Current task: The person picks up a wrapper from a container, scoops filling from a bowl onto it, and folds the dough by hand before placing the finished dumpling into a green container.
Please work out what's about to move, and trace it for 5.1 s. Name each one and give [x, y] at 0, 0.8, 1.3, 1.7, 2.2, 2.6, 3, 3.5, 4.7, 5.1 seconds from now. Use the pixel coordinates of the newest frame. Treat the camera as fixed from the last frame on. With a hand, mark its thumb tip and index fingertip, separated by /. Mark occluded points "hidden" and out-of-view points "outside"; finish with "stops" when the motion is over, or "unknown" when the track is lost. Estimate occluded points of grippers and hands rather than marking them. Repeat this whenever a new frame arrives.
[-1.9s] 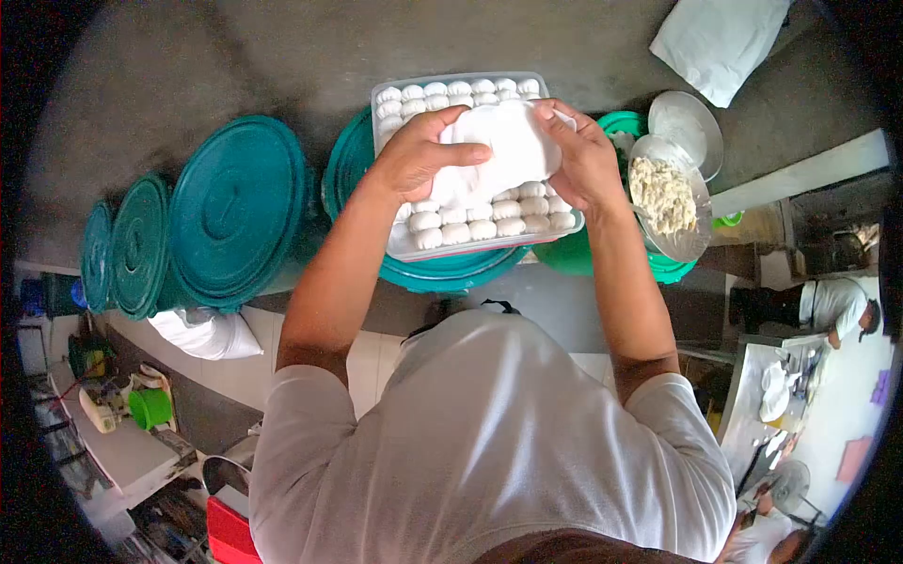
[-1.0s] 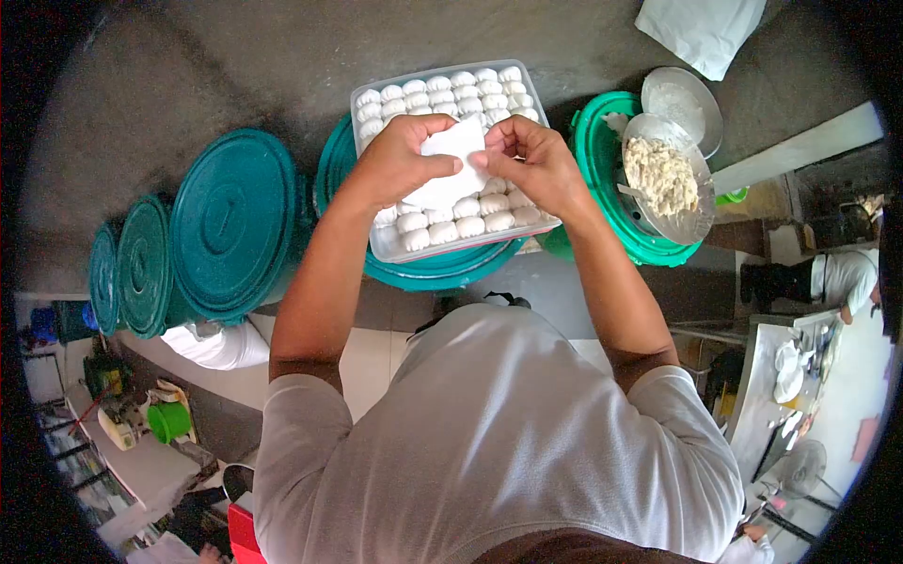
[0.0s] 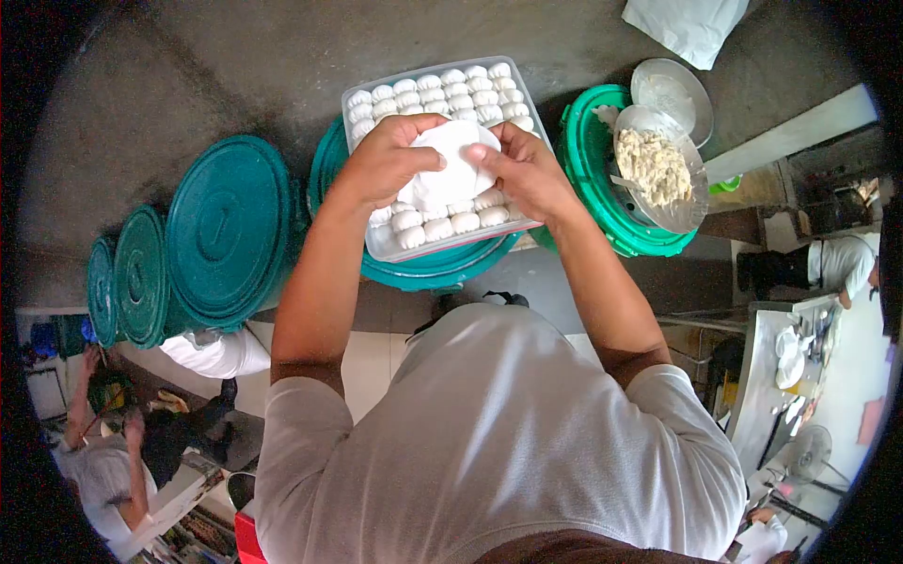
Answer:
stack of white dough wrappers: [449, 164] [440, 137] [423, 130] stops
white dumpling wrapper: hidden [524, 143] [563, 174] [628, 185] [672, 189] [715, 188] [706, 218] [708, 245] [686, 256] [686, 249]
flat metal spatula: [625, 183] [625, 183] hidden hidden hidden hidden [668, 187] [669, 193] [666, 201] [670, 203]
left hand: [442, 163]/[461, 132] [423, 137]/[438, 106] [527, 139]/[531, 123] [622, 160]/[624, 157] [665, 171]/[662, 166] [726, 176]/[721, 177] [645, 186]/[642, 170] [648, 191]/[649, 191] [646, 193]/[647, 190] [655, 202]/[654, 203]
right hand: [475, 145]/[476, 140] [545, 134]/[528, 122] [605, 150]/[578, 134] [652, 173]/[639, 159] [686, 187]/[677, 170] [741, 195]/[711, 173] [721, 212]/[709, 201] [727, 242]/[715, 232] [700, 253]/[687, 244] [702, 246]/[689, 237]

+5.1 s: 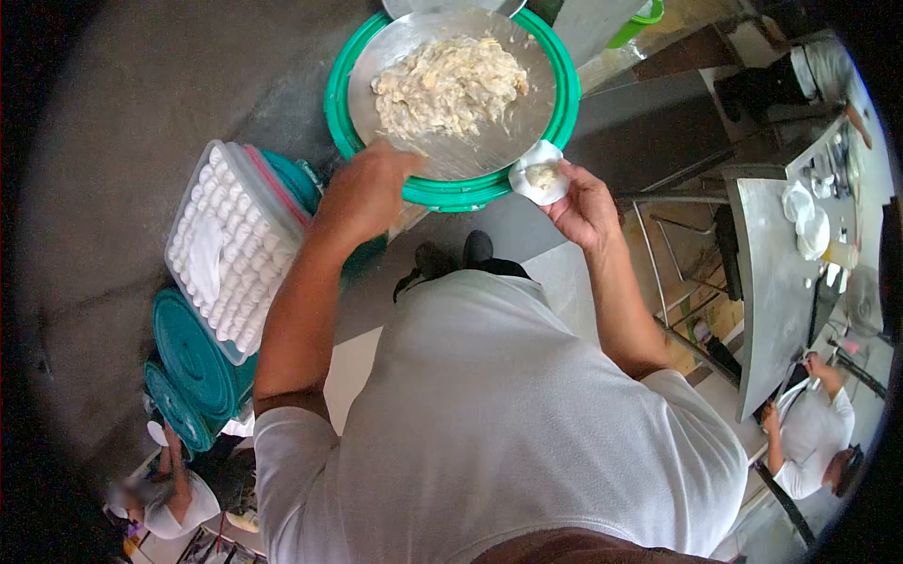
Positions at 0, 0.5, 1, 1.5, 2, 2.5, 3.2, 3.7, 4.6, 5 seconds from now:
white dumpling wrapper: [539, 173] [535, 176] [532, 181] [526, 184] [537, 179] [489, 160] [392, 198] [317, 235] [212, 348] [205, 362]
flat metal spatula: [425, 164] [463, 164] [388, 140] [468, 171] [503, 189] [340, 151] stops
left hand: [409, 173]/[423, 164] [409, 179]/[421, 169] [344, 164]/[360, 151] [412, 195]/[430, 182] [441, 211]/[464, 196] [466, 148]/[480, 141] [437, 223]/[405, 161] [352, 238]/[322, 195] [226, 355]/[206, 329] [216, 372]/[197, 353]
right hand: [564, 157]/[541, 151] [561, 155]/[535, 149] [558, 158]/[534, 153] [553, 159]/[527, 156] [567, 153]/[535, 148] [519, 137]/[493, 127] [441, 216]/[435, 137] [372, 228]/[362, 171] [234, 346]/[211, 335] [216, 363]/[202, 356]

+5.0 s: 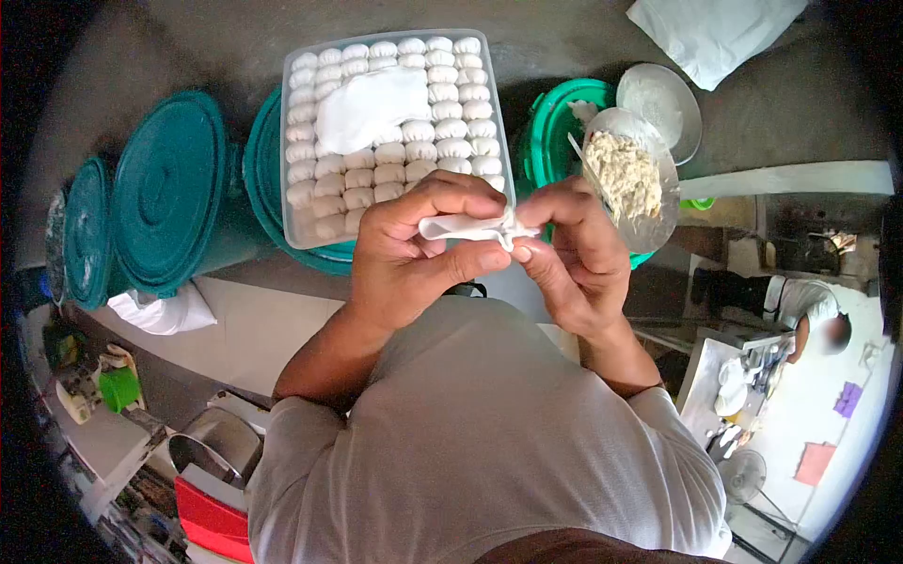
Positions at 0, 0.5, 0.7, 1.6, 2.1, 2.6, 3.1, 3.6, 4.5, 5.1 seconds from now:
white dumpling wrapper: [474, 227] [378, 223] [360, 225] [579, 296] [529, 285] [353, 281] [283, 231] [182, 235] [182, 264] [251, 242]
left hand: [501, 253]/[492, 209] [436, 247]/[422, 201] [415, 242]/[400, 198] [510, 257]/[501, 225] [504, 246]/[501, 229] [377, 226]/[407, 227] [341, 231]/[338, 185] [244, 212]/[234, 181] [235, 243]/[223, 219] [287, 227]/[287, 203]
right hand: [510, 244]/[515, 222] [452, 238]/[450, 215] [437, 244]/[435, 218] [527, 251]/[530, 228] [518, 243]/[523, 229] [414, 253]/[405, 234] [348, 199]/[366, 209] [315, 200]/[322, 124] [304, 201]/[266, 127] [324, 199]/[302, 133]

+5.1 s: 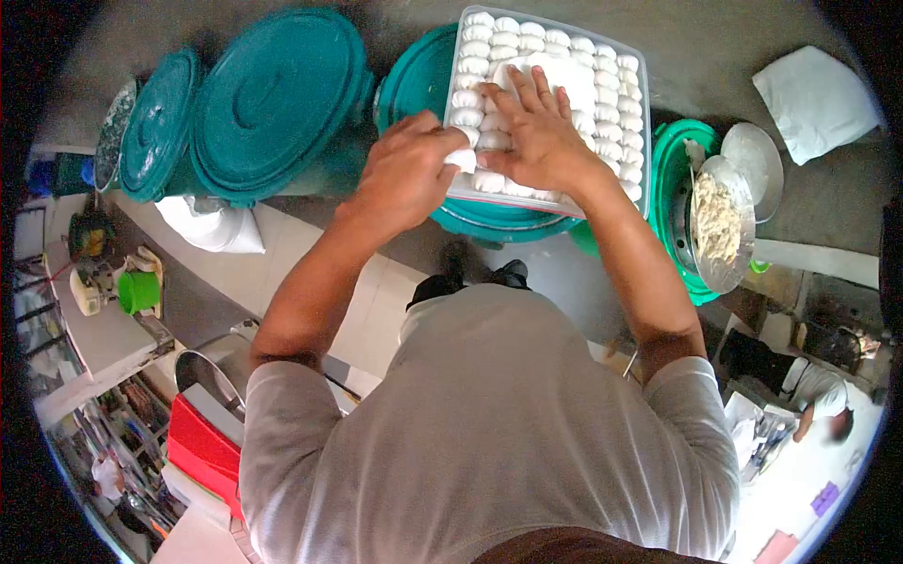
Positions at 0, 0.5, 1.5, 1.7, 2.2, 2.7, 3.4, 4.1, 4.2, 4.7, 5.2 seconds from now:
stack of white dough wrappers: [562, 85] [562, 85] [562, 85] [562, 85] [562, 85] [562, 85] [546, 87] [566, 75] [568, 78] [583, 86] [571, 82]
white dumpling wrapper: [460, 159] [368, 118] [464, 158] stops
left hand: [449, 165]/[458, 142] [366, 129]/[356, 105] [447, 163]/[462, 139] [448, 161]/[462, 144] [433, 141]/[434, 91] [453, 105]/[444, 69] [515, 65]/[516, 46] [571, 76]/[581, 64] [573, 81]/[582, 66] [584, 65]/[586, 52] [548, 73]/[561, 53]
right hand: [487, 153]/[486, 83] [472, 155]/[480, 78] [482, 138]/[482, 70] [486, 154]/[484, 87] [461, 169]/[462, 84] [491, 103]/[489, 52] [568, 61]/[571, 54] [582, 81]/[599, 88] [581, 88]/[599, 91] [595, 91]/[602, 62] [611, 82]/[612, 75]

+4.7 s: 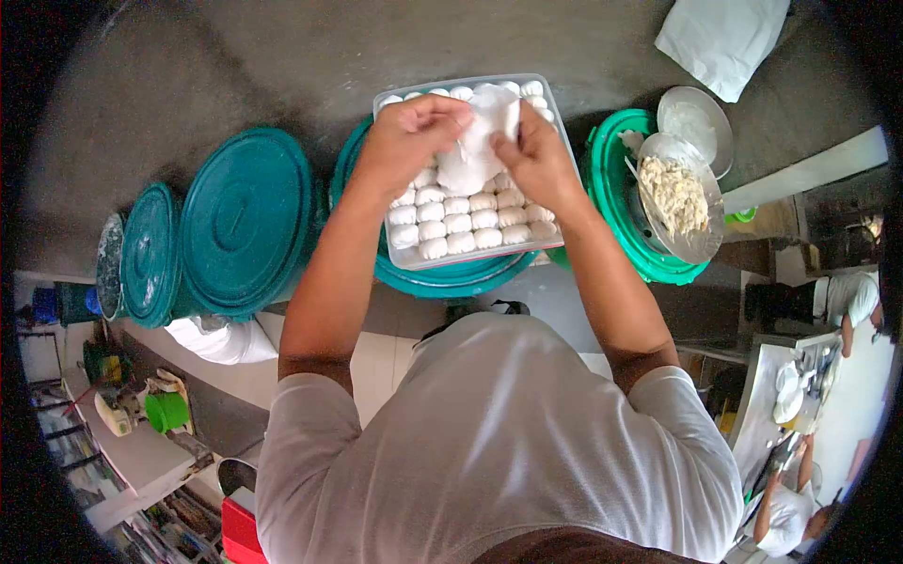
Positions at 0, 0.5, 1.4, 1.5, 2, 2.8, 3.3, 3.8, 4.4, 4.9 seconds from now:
stack of white dough wrappers: [477, 138] [467, 139] [434, 147] [437, 149] [437, 148] [439, 148] [448, 152] [441, 141] stops
white dumpling wrapper: hidden hidden hidden hidden hidden hidden hidden [571, 151] [674, 270] [674, 284]
flat metal spatula: [636, 179] [636, 179] [636, 179] [636, 179] [636, 179] [636, 179] [636, 179] [654, 192] [673, 208] [677, 225]
left hand: [467, 122]/[469, 106] [441, 141]/[448, 118] [440, 159]/[444, 126] [444, 160]/[447, 129] [446, 160]/[450, 134] [442, 161]/[449, 137] [443, 162]/[451, 131] [420, 140]/[425, 110] [648, 187]/[655, 182] [661, 217]/[662, 214]
right hand: [492, 137]/[491, 107] [504, 122]/[505, 114] [477, 138]/[490, 125] [464, 150]/[484, 144] [459, 160]/[472, 150] [461, 157]/[472, 147] [468, 148]/[466, 142] [593, 135]/[571, 125] [692, 261]/[678, 253] [693, 278]/[681, 271]

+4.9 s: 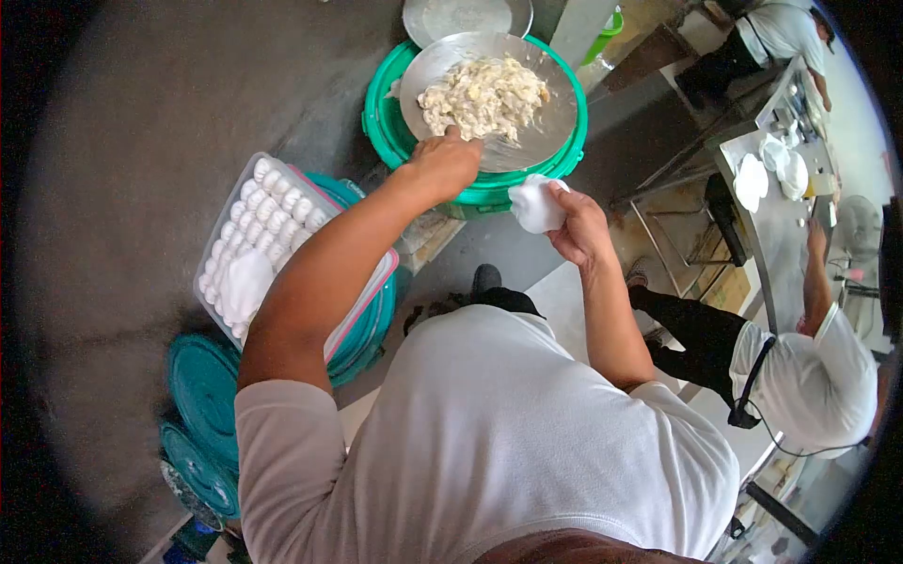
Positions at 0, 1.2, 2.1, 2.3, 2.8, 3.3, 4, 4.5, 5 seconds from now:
white dumpling wrapper: [538, 203] [553, 178] [559, 173] [556, 182] [549, 189] [552, 186] [471, 153] [363, 217] [305, 316]
flat metal spatula: [488, 142] [504, 148] [537, 177] [528, 172] [529, 183] [479, 151] [431, 161] [395, 169] [395, 169]
left hand: [462, 154]/[469, 143] [464, 148]/[478, 142] [490, 194]/[507, 182] [488, 182]/[508, 175] [476, 184]/[499, 174] [445, 163]/[457, 150] [443, 157]/[449, 145] [406, 217]/[363, 185] [342, 315]/[297, 290]
right hand: [554, 178]/[536, 180] [576, 157]/[554, 157] [588, 155]/[566, 151] [590, 157]/[563, 156] [583, 160]/[553, 161] [569, 167]/[550, 166] [488, 182]/[484, 135] [409, 218]/[379, 139] [331, 299]/[311, 277]

